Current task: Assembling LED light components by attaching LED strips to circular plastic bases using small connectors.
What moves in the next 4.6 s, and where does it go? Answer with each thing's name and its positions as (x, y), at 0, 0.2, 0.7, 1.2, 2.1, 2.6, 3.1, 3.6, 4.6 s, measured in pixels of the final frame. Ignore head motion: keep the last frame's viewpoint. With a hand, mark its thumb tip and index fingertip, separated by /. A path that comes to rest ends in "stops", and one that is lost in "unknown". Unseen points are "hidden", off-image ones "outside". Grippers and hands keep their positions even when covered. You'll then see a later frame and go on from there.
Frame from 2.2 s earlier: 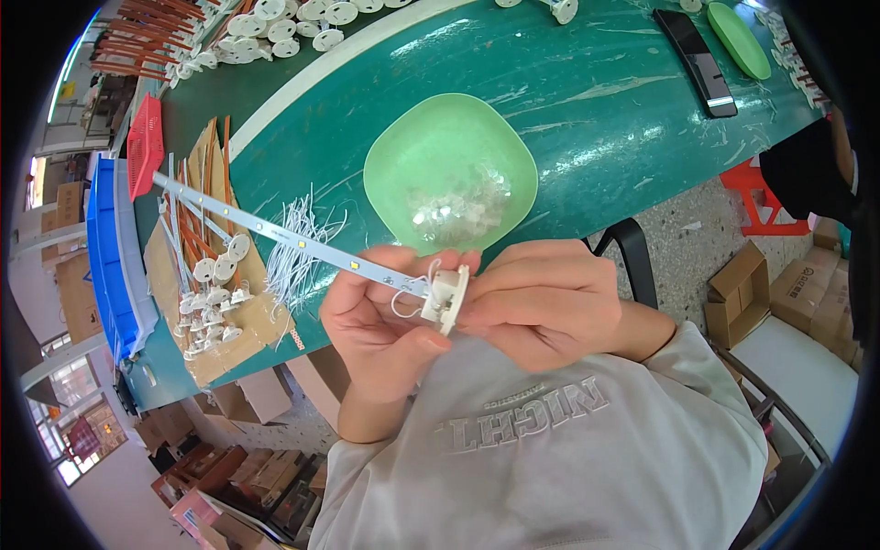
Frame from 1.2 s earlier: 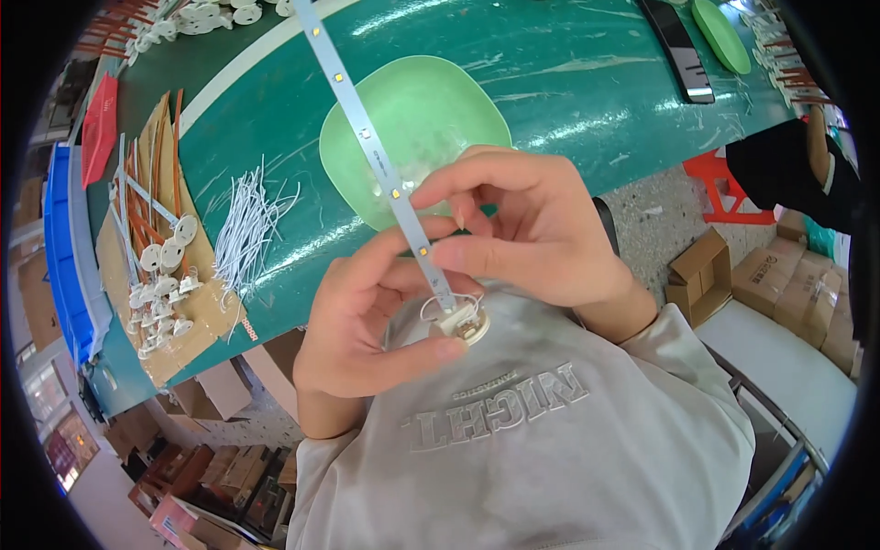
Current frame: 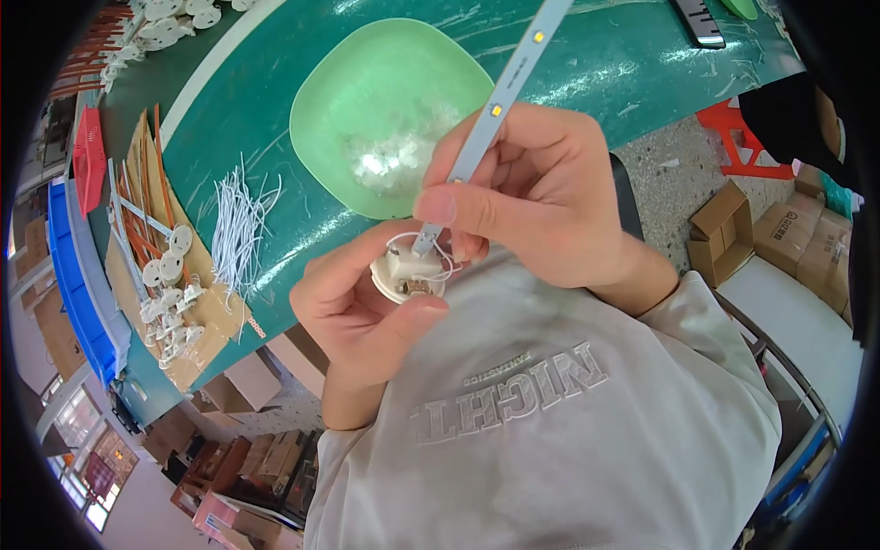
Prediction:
LED strip with round white base: (484, 131) (479, 138) (496, 150) (495, 152) (500, 226) (574, 231) (577, 220) (109, 268) hidden
left hand: (448, 297)/(407, 213) (414, 304)/(409, 208) (388, 358)/(414, 219) (394, 341)/(430, 218) (438, 313)/(396, 227) (461, 306)/(364, 260) (449, 299)/(362, 243) (157, 306)/(143, 317) outside/(175, 9)
right hand: (429, 207)/(431, 189) (432, 209)/(429, 185) (443, 272)/(421, 222) (441, 267)/(423, 221) (462, 282)/(452, 242) (460, 284)/(448, 263) (450, 263)/(437, 248) (565, 69)/(559, 50) (575, 60)/(582, 62)

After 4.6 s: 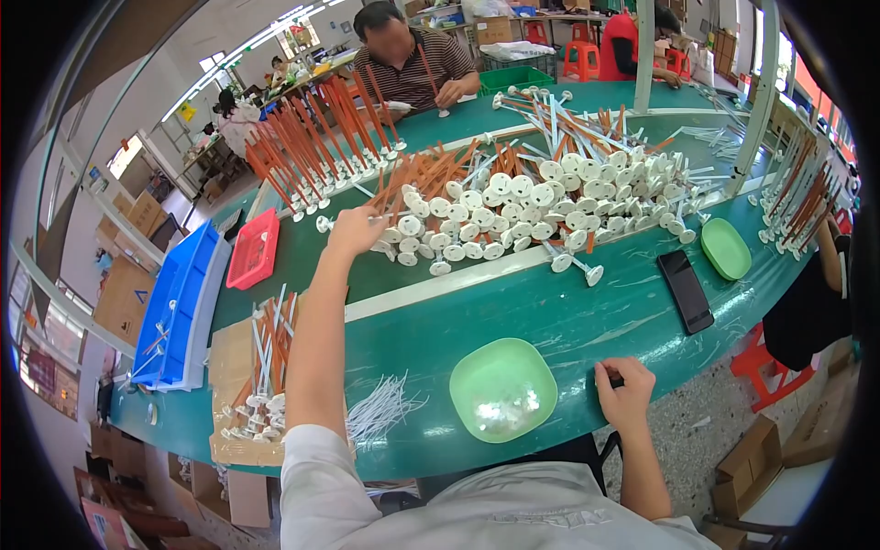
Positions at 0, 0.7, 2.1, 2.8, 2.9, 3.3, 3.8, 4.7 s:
LED strip with round white base: hidden (420, 339) (476, 393) (459, 394) (467, 392) (473, 392) (496, 406) (489, 396)
left hand: (391, 220)/(381, 220) (403, 379)/(402, 366) (486, 491)/(489, 452) (472, 480)/(474, 442) (466, 477)/(476, 440) (468, 473)/(483, 441) (479, 489)/(483, 446) (497, 476)/(485, 433)
right hand: (607, 366)/(610, 367) (526, 424)/(536, 405) (496, 472)/(495, 462) (637, 377)/(631, 374) (651, 371)/(644, 366) (530, 453)/(525, 435) (509, 473)/(510, 464) (594, 405)/(604, 386)

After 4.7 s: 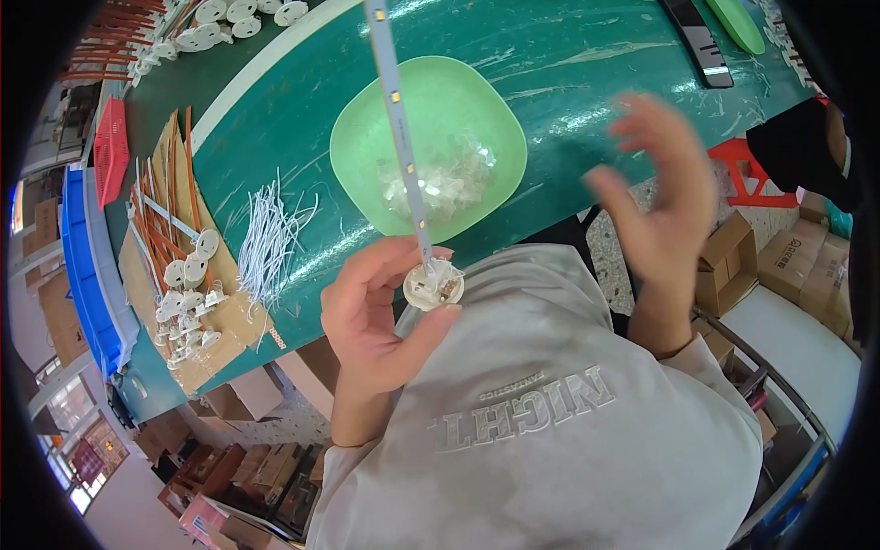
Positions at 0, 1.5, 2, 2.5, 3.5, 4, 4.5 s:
LED strip with round white base: (408, 165) (258, 185) (289, 173) (237, 166) (280, 192) (275, 173) (279, 165)
left hand: (458, 308)/(417, 237) (359, 290)/(346, 211) (367, 299)/(368, 216) (383, 278)/(356, 192) (344, 278)/(374, 185) (335, 276)/(373, 183) (359, 274)/(387, 169)
right hand: (611, 166)/(628, 133) (457, 181)/(433, 159) (473, 163)/(460, 151) (458, 197)/(451, 194) (431, 269)/(442, 276) (436, 273)/(416, 265) (437, 233)/(428, 231)

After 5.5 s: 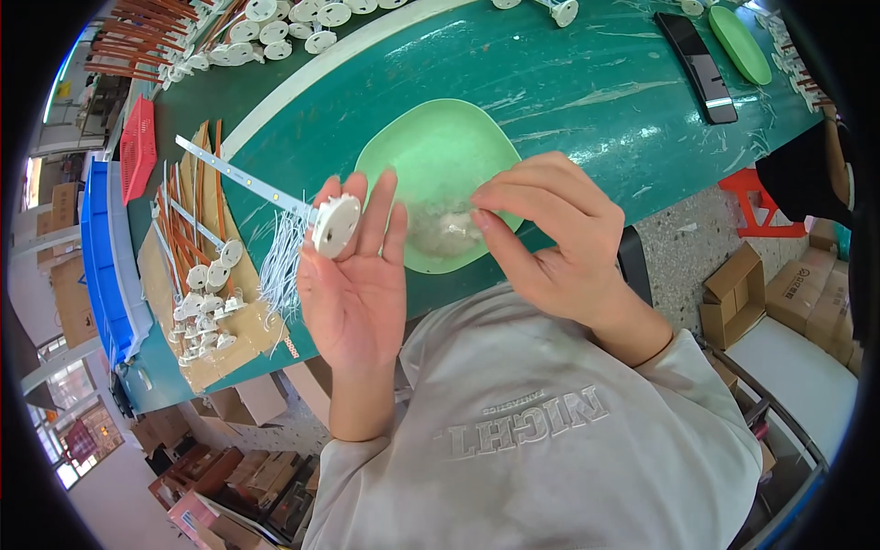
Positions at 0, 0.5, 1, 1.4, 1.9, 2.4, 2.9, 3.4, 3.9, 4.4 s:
LED strip with round white base: (268, 192) (441, 204) (441, 188) (440, 175) (437, 180) (452, 179) (382, 186) (332, 174) (382, 155) (391, 154)
left hand: (290, 257)/(326, 181) (447, 348)/(478, 284) (453, 333)/(476, 267) (453, 310)/(460, 243) (458, 287)/(469, 218) (453, 290)/(460, 205) (411, 289)/(419, 221) (367, 288)/(383, 226) (410, 297)/(417, 242) (411, 306)/(427, 250)
right hand: (498, 210)/(491, 195) (466, 269)/(436, 260) (460, 251)/(444, 256) (455, 234)/(440, 233) (449, 225)/(438, 222) (453, 219)/(443, 220) (466, 173)/(423, 172) (445, 196)/(421, 194) (418, 234)/(408, 234) (428, 247)/(417, 242)

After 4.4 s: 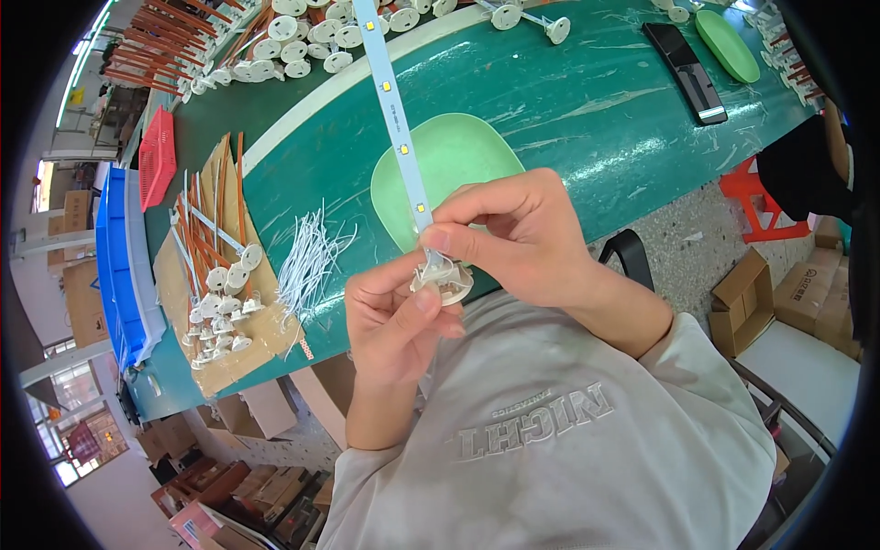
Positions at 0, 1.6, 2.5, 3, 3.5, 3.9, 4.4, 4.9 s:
LED strip with round white base: hidden hidden hidden (238, 77) (311, 35) (325, 61) (324, 64) (313, 66)
left hand: (424, 293)/(439, 243) (188, 306)/(176, 315) (306, 15)/(302, 4) (262, 71)/(241, 69) (279, 120)/(311, 101) (292, 145)/(325, 117) (371, 160)/(380, 108) (369, 169)/(372, 118)
right hand: (440, 239)/(430, 235) (530, 200)/(531, 200) (517, 196)/(537, 209) (445, 152)/(470, 142) outside/(482, 55) (410, 131)/(440, 92) (408, 152)/(397, 144) (415, 149)/(390, 147)

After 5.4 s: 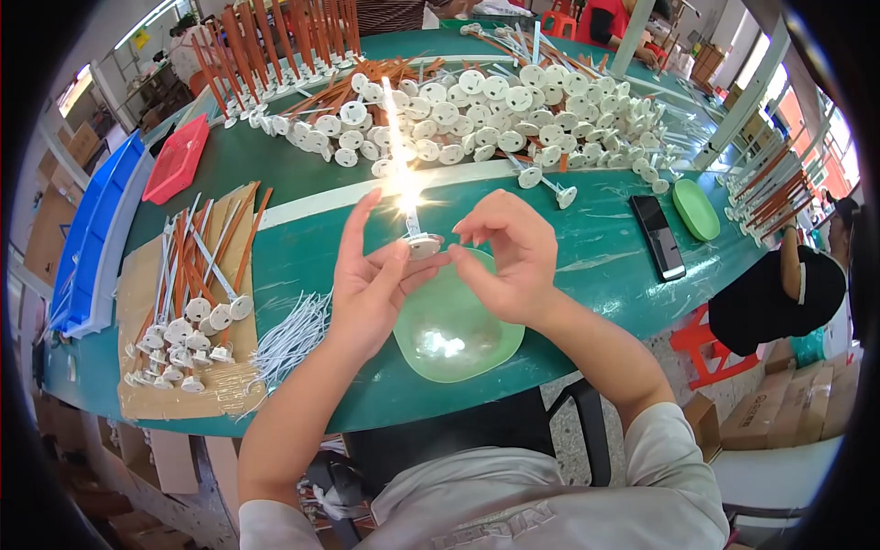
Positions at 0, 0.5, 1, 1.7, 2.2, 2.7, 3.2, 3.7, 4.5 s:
LED strip with round white base: (403, 172) (379, 177) (399, 194) (407, 195) (389, 205) (384, 199) (378, 196) (379, 200) (325, 249)
left hand: (404, 245)/(418, 216) (415, 261)/(416, 239) (444, 286)/(427, 239) (439, 285)/(423, 247) (421, 282)/(409, 250) (413, 277)/(398, 245) (407, 269)/(391, 238) (406, 271)/(386, 239) (392, 282)/(381, 233)
right hand: (460, 250)/(465, 232) (488, 261)/(490, 249) (490, 262)/(488, 261) (506, 254)/(499, 258) (482, 257)/(482, 258) (438, 269)/(434, 257) (453, 239)/(454, 235) (439, 264)/(435, 255) (439, 271)/(448, 264)

